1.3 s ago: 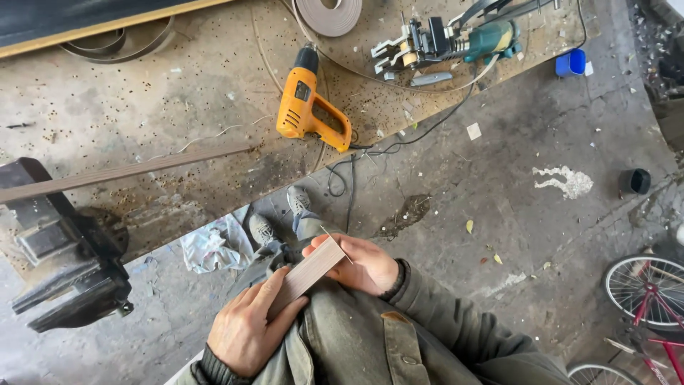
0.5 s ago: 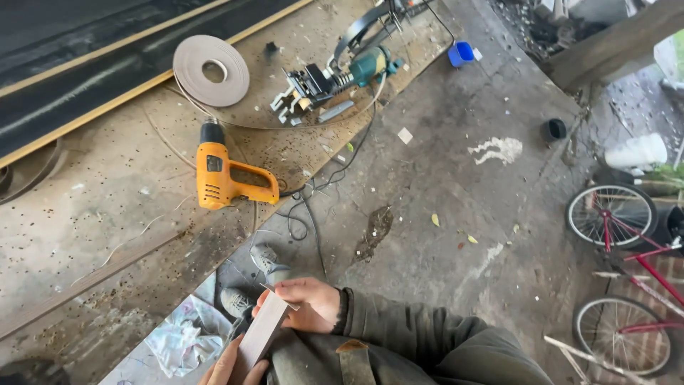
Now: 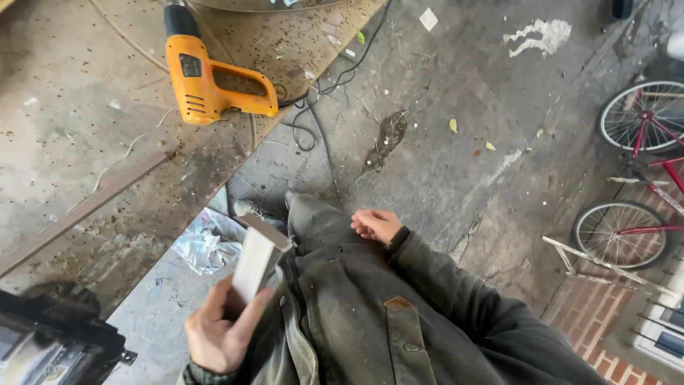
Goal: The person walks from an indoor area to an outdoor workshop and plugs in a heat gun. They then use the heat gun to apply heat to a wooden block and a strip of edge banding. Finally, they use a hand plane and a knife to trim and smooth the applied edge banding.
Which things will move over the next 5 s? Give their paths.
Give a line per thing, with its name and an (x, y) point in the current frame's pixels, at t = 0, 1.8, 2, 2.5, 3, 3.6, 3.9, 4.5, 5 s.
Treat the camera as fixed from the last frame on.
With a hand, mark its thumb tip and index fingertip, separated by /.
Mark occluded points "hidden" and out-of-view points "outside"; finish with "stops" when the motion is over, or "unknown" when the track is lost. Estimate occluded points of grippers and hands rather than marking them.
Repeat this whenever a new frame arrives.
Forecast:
long wooden slat: (251, 267) hidden (402, 91) (442, 147) (425, 168) (411, 150) (430, 162) (440, 162) (449, 161)
teal edge banding trimmer: hidden outside outside (471, 49) (465, 52) (447, 53) (436, 37) (421, 53) (468, 50)
right hand: (360, 213)/(353, 219) outside outside (483, 15)/(436, 34) (484, 43)/(440, 54) (467, 34)/(433, 63) (460, 16)/(421, 39) (440, 33)/(406, 58) (485, 19)/(428, 34)

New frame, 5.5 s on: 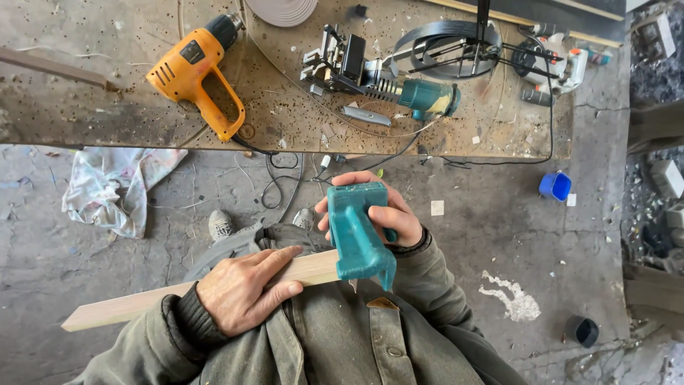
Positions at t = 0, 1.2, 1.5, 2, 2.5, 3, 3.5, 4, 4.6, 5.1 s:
long wooden slat: (280, 276) (288, 251) (288, 251) (289, 245) (274, 249) (280, 252) (285, 248) (291, 245) (171, 264) (272, 233)
teal edge banding trimmer: (360, 230) (342, 219) (343, 220) (342, 217) (365, 180) (338, 196) (326, 210) (324, 227) (321, 226) (364, 184)
left hand: (296, 286)/(294, 246) (309, 263)/(293, 251) (311, 261)/(291, 256) (311, 258)/(291, 254) (280, 265)/(270, 249) (292, 273)/(269, 255) (294, 266)/(270, 254) (296, 260)/(272, 247) (303, 254)/(278, 238) (281, 244)/(259, 240)
right hand: (374, 210)/(335, 181) (349, 211)/(325, 204) (352, 208)/(327, 203) (350, 196)/(329, 198) (381, 175)/(353, 175) (362, 193)/(328, 196) (349, 203)/(323, 194) (343, 214)/(325, 209) (342, 216)/(323, 214) (377, 190)/(353, 188)

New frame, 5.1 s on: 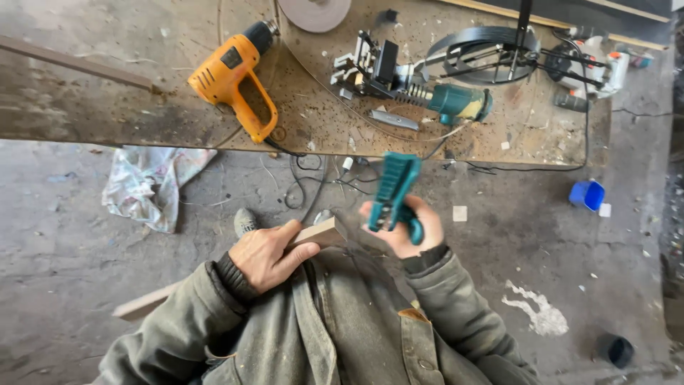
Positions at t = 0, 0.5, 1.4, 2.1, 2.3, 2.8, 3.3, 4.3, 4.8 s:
long wooden slat: (305, 238) (276, 259) (318, 266) (339, 272) (334, 265) (324, 274) stops
teal edge banding trimmer: (394, 195) (449, 198) (482, 131) stops
grey utility knife: (393, 119) (393, 119) (393, 119) (386, 116) (396, 120) (398, 222) (361, 251) (357, 246) (357, 246)
left hand: (313, 250)/(292, 245) (276, 215)/(291, 255) (320, 259)/(326, 274) (356, 288)/(329, 293) (349, 282)/(320, 286) (336, 293)/(304, 284) (328, 297)/(297, 280) (334, 293)/(301, 278) (334, 294)/(303, 279)
right hand: (406, 200)/(381, 197) (457, 201)/(441, 202) (489, 144)/(485, 152) (387, 124)/(393, 113) (397, 128)/(399, 115) (400, 230)/(388, 213) (360, 259)/(358, 244) stops

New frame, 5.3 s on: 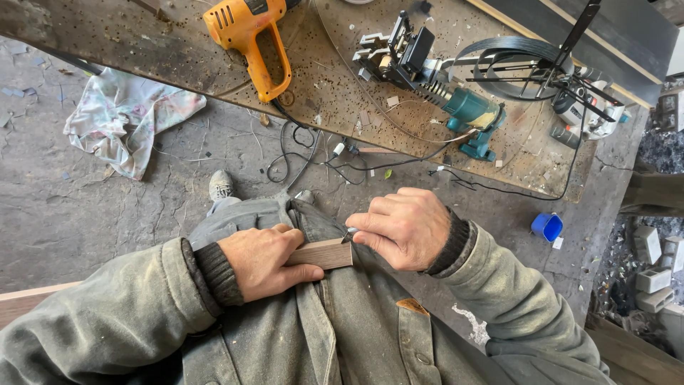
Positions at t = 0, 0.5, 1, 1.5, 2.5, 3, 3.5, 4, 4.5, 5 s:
long wooden slat: (312, 255) (311, 254) (311, 252) (310, 253) (310, 246) (310, 243) (200, 252) (325, 264) (332, 269) (332, 269)
grey utility knife: (356, 232) (357, 230) (356, 234) (355, 242) (386, 229) (415, 214) (409, 215) (388, 240) (372, 243) (372, 245)
left hand: (319, 275)/(286, 254) (320, 274)/(285, 253) (319, 271)/(286, 254) (319, 270)/(285, 255) (318, 268)/(285, 251) (317, 267)/(286, 248) (317, 285)/(325, 242) (322, 290)/(316, 255) (321, 293)/(331, 249) (321, 292)/(331, 248)
right hand: (356, 241)/(353, 227) (355, 241)/(354, 225) (353, 243)/(354, 229) (352, 251)/(353, 235) (366, 242)/(374, 219) (388, 227)/(388, 199) (403, 226)/(402, 202) (389, 242)/(380, 228) (375, 248)/(364, 236) (375, 249)/(365, 237)

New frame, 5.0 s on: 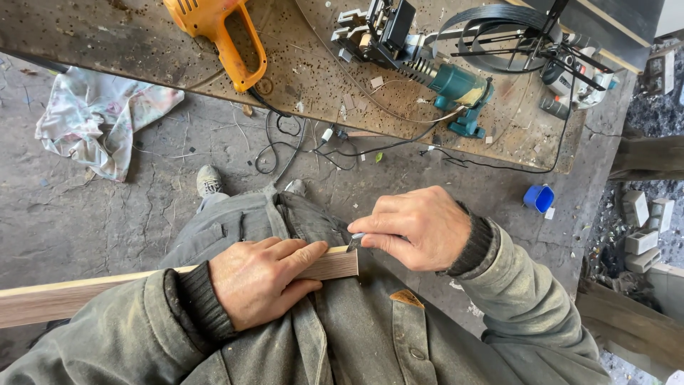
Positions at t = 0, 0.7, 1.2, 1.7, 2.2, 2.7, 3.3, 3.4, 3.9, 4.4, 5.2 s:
long wooden slat: (324, 265) (325, 258) (326, 254) (328, 249) (327, 243) (324, 240) (292, 222) (285, 230) (295, 275) (330, 245) (177, 196)
grey utility knife: (363, 237) (363, 234) (361, 239) (362, 243) (408, 222) (382, 229) (356, 201) (363, 218) (436, 170) (473, 125) (487, 124)
left hand: (314, 290)/(321, 244) (315, 283)/(320, 238) (316, 278)/(319, 234) (318, 275)/(319, 231) (318, 269)/(320, 224) (318, 268)/(318, 221) (282, 245)/(292, 218) (276, 245)/(289, 221) (309, 280)/(289, 268) (344, 253)/(322, 227) outside
right hand: (366, 243)/(355, 231) (364, 242)/(358, 226) (362, 247)/(358, 230) (364, 251)/(361, 231) (390, 230)/(388, 215) (358, 243)/(361, 247) (340, 205)/(340, 195) (349, 197)/(348, 199) (441, 165)/(436, 163) (468, 137)/(480, 131) (366, 185)/(343, 144)

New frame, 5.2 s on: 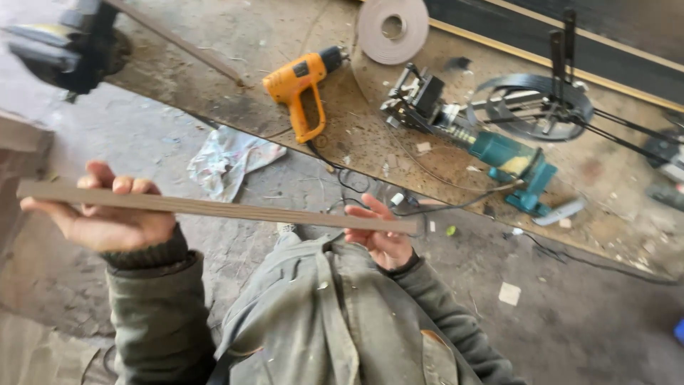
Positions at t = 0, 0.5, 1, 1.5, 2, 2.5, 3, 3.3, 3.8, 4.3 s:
long wooden slat: (219, 207) (279, 200) (285, 194) (363, 218) (395, 201) (365, 161) (344, 151) (344, 153) (347, 157) (343, 163)
edge banding strip with roll: (398, 141) (398, 141) (398, 141) (385, 131) (403, 126) (364, 75) (347, 68) (352, 69) (359, 70) (358, 79)
left hand: (28, 209)/(87, 186) (242, 202)/(226, 169) (293, 202)/(297, 193) (368, 229)/(369, 222) (398, 211)/(390, 203) (367, 173)/(367, 156) (351, 164)/(356, 149) (350, 166)/(356, 152) (348, 165)/(353, 153) (346, 174)/(352, 160)
right hand: (375, 236)/(365, 198) (288, 213)/(285, 193) (345, 213)/(344, 205) (490, 185)/(492, 196) (469, 195)/(478, 190) (385, 172)/(392, 147) (359, 166)/(361, 139) (359, 166)/(359, 141) (360, 166)/(364, 145) (369, 173)/(362, 173)

